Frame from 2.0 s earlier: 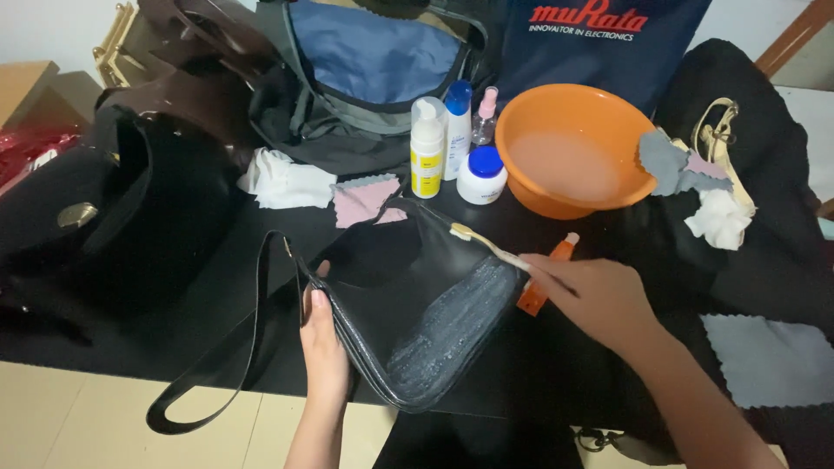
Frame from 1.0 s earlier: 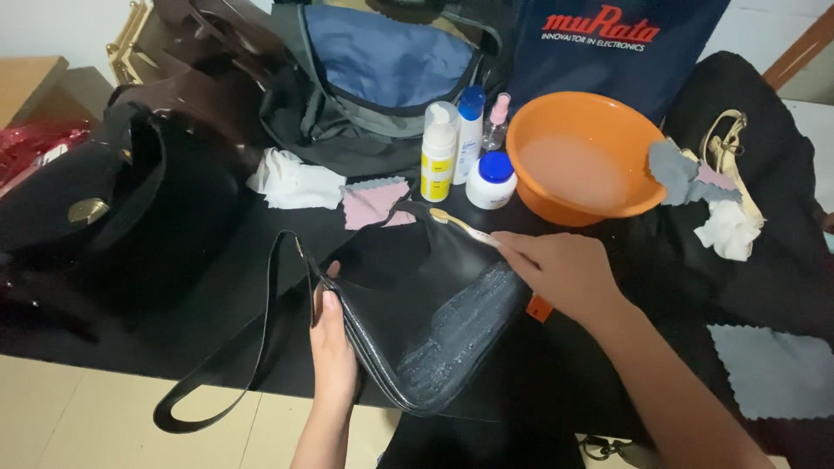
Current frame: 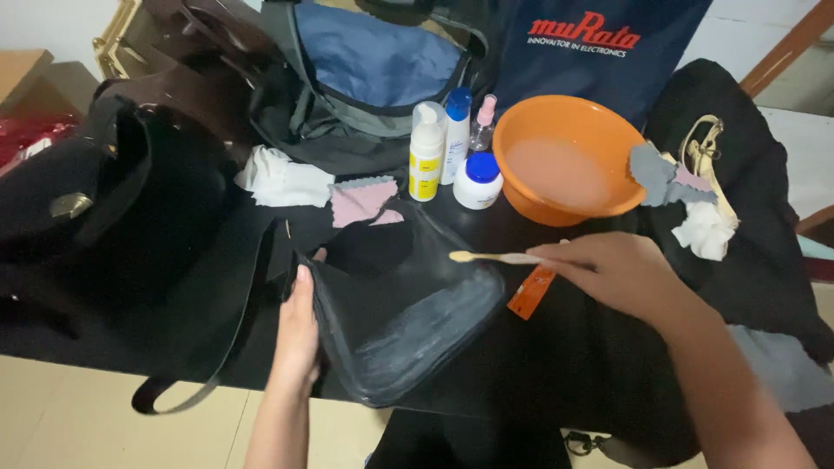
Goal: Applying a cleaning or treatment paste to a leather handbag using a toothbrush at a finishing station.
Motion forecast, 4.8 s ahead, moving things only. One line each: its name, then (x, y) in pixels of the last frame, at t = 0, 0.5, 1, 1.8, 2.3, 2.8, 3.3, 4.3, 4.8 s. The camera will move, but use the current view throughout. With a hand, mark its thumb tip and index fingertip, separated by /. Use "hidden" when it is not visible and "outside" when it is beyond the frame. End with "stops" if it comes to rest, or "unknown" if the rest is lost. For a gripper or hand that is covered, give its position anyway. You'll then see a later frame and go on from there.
small black leather handbag: (404, 310) (361, 321) stops
white and yellow toothbrush: (521, 259) (510, 311) (475, 264) (476, 295) (458, 248) (463, 270) (469, 281) (487, 317) (499, 337)
left hand: (298, 266)/(321, 251) (276, 238)/(306, 236) (273, 255)/(300, 237) (273, 259)/(304, 268) (270, 251)/(306, 280) (274, 263)/(303, 259) (275, 263)/(307, 274) stops
right hand: (549, 268)/(533, 254) (530, 301)/(511, 300) (501, 273)/(480, 259) (513, 301)/(481, 294) (480, 263)/(468, 250) (494, 287)/(470, 274) (503, 288)/(476, 278) (512, 316)/(491, 313) (531, 335)/(504, 329)

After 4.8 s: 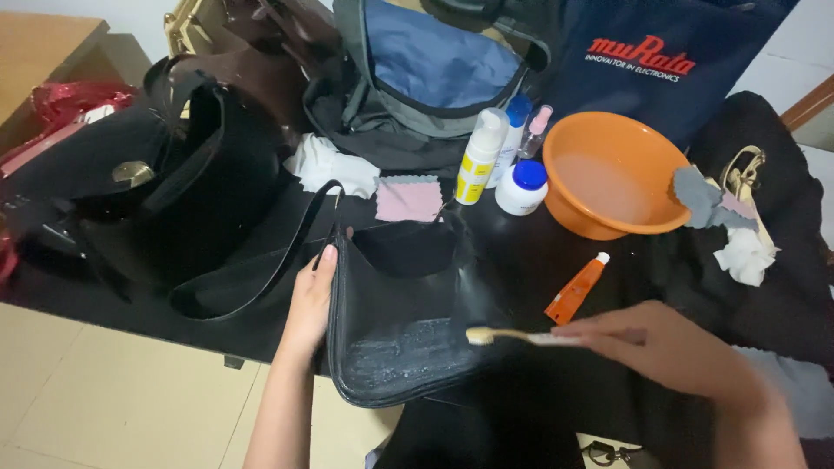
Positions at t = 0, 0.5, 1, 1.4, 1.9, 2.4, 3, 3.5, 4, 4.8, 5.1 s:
small black leather handbag: (417, 315) (420, 317) (417, 316) (419, 316) (417, 315) (420, 315) (422, 315) (423, 313) (423, 313) (445, 319) (453, 320)
white and yellow toothbrush: (549, 339) (529, 284) (500, 361) (513, 311) (464, 386) (426, 395) (437, 390) (432, 409) (445, 388) (523, 320) (529, 273)
left hand: (334, 248)/(359, 259) (336, 247)/(363, 250) (335, 248)/(360, 261) (338, 249)/(359, 260) (339, 248)/(359, 257) (335, 247)/(357, 234) (337, 246)/(359, 239) (336, 245)/(362, 240) (337, 247)/(359, 238) (368, 277)/(375, 277) (370, 278)/(374, 273)
right hand: (584, 339)/(553, 332) (567, 295)/(531, 279) (534, 374)/(519, 370) (540, 329)/(531, 320) (498, 406)/(485, 393) (461, 418)/(454, 404) (471, 411)/(463, 398) (469, 452)/(465, 427) (485, 406)/(475, 394) (551, 326)/(543, 334) (547, 298)/(542, 276)

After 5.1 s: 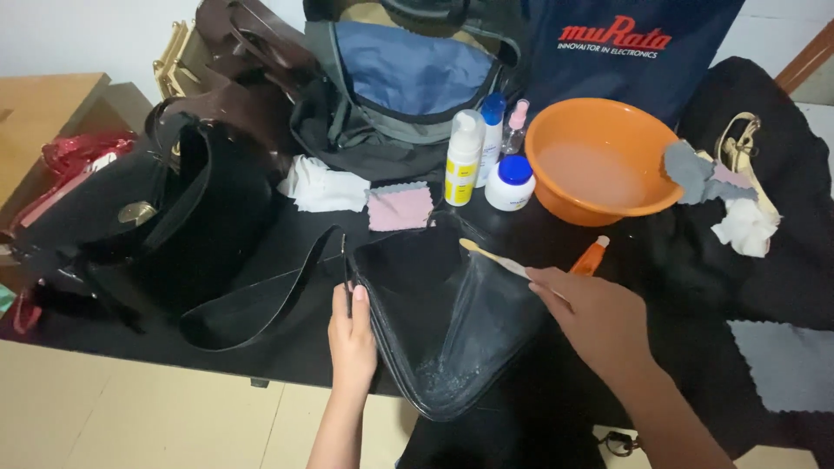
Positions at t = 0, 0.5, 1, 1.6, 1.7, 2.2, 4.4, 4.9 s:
small black leather handbag: (447, 323) (447, 324) (446, 323) (445, 320) (445, 318) (448, 302) stops
white and yellow toothbrush: (517, 270) (517, 265) (529, 287) (515, 341) (522, 310) (482, 350) (511, 317) (543, 304)
left hand: (360, 291)/(367, 284) (363, 291)/(368, 287) (360, 290)/(367, 285) (353, 293)/(355, 285) (352, 294)/(354, 289) (367, 295)/(356, 297) (362, 361)/(408, 376) (368, 292)/(370, 326)
right hand: (536, 293)/(530, 271) (541, 280)/(542, 282) (554, 303)/(547, 297) (540, 346)/(532, 350) (549, 334)/(544, 328) (503, 364)/(501, 378) (528, 349)/(519, 325) (568, 325)/(558, 308)

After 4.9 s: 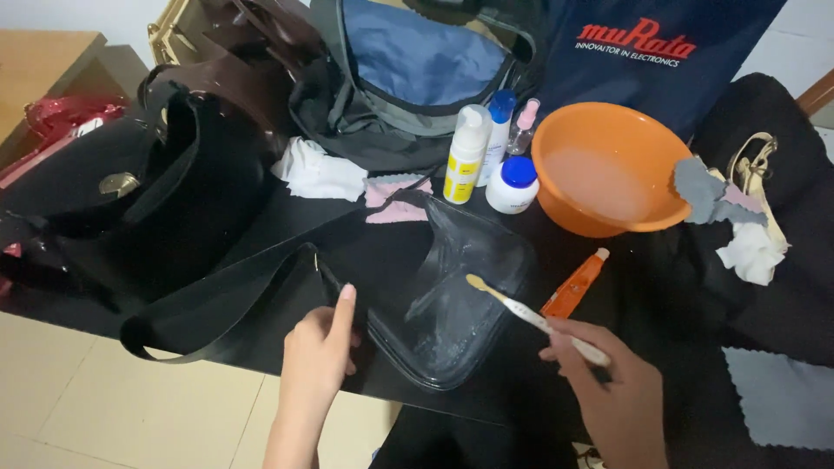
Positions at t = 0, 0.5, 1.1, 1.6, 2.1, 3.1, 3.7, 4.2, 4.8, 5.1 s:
small black leather handbag: (439, 300) (447, 303) (435, 293) (442, 287) (445, 291) (448, 283) stops
white and yellow toothbrush: (534, 318) (537, 363) (533, 351) (505, 367) (490, 379) (468, 394) (516, 391) (528, 391) (486, 380) (515, 380)
left hand: (352, 291)/(353, 325) (361, 272)/(355, 283) (335, 287)/(341, 283) (347, 300)/(356, 293) (357, 306)/(371, 305) (360, 305)/(378, 293) (344, 300)/(377, 296) stops
right hand: (559, 344)/(550, 323) (559, 370)/(556, 375) (552, 369)/(540, 367) (527, 380)/(508, 378) (501, 398)/(493, 394) (484, 428)/(486, 428) (526, 403)/(516, 404) (539, 400)/(524, 398) (508, 394)/(494, 393) (534, 393)/(516, 390)

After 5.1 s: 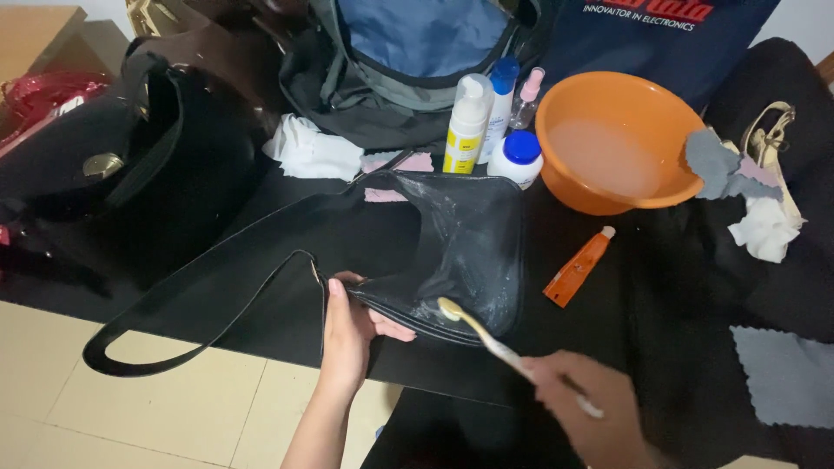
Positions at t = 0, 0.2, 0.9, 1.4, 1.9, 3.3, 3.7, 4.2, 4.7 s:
white and yellow toothbrush: (516, 361) (517, 367) (479, 368) (467, 349) (466, 363) (406, 362) (471, 370) (400, 361) (484, 386)
right hand: (535, 374)/(517, 371) (541, 380)/(526, 375) (490, 386)/(479, 379) (474, 371)/(470, 365) (485, 380)/(474, 384) (414, 392)/(409, 383) (485, 388)/(475, 386) (408, 391)/(404, 380) (498, 408)/(494, 397)

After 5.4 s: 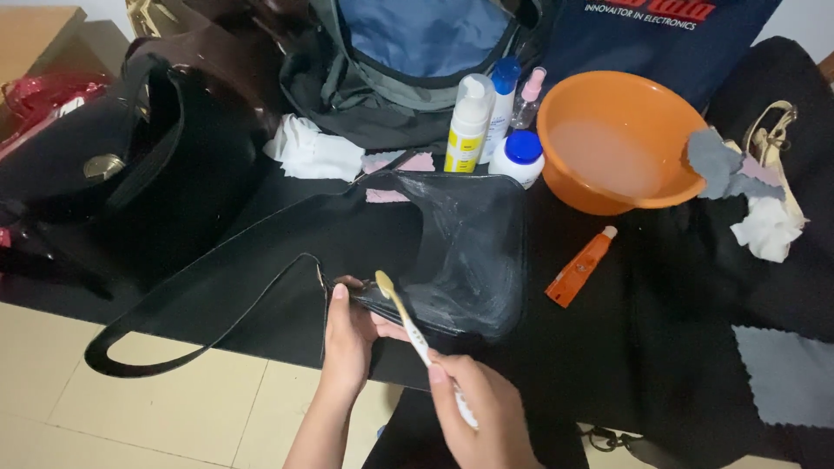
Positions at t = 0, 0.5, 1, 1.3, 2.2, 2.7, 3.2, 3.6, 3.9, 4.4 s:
small black leather handbag: (451, 259) (451, 258) (451, 261) (452, 261) (451, 261) (448, 261) (449, 263) (440, 278) (427, 293) (420, 292)
white and yellow toothbrush: (424, 349) (453, 347) (535, 314) (465, 344) (470, 325) (427, 346) (465, 327) (478, 338) (477, 293) (473, 257)
left hand: (344, 286)/(371, 287) (344, 287)/(371, 284) (347, 287)/(373, 280) (344, 288)/(369, 283) (344, 288)/(371, 284) (342, 286)/(367, 283) (343, 288)/(370, 284) (321, 268)/(351, 283) (301, 256)/(335, 278) (293, 254)/(330, 282)
right hand: (433, 377)/(430, 365) (458, 373)/(453, 371) (534, 338)/(532, 325) (480, 361)/(471, 366) (475, 357)/(465, 359) (447, 370)/(440, 364) (471, 354)/(463, 352) (498, 355)/(486, 351) (493, 316)/(488, 312) (495, 272)/(485, 272)

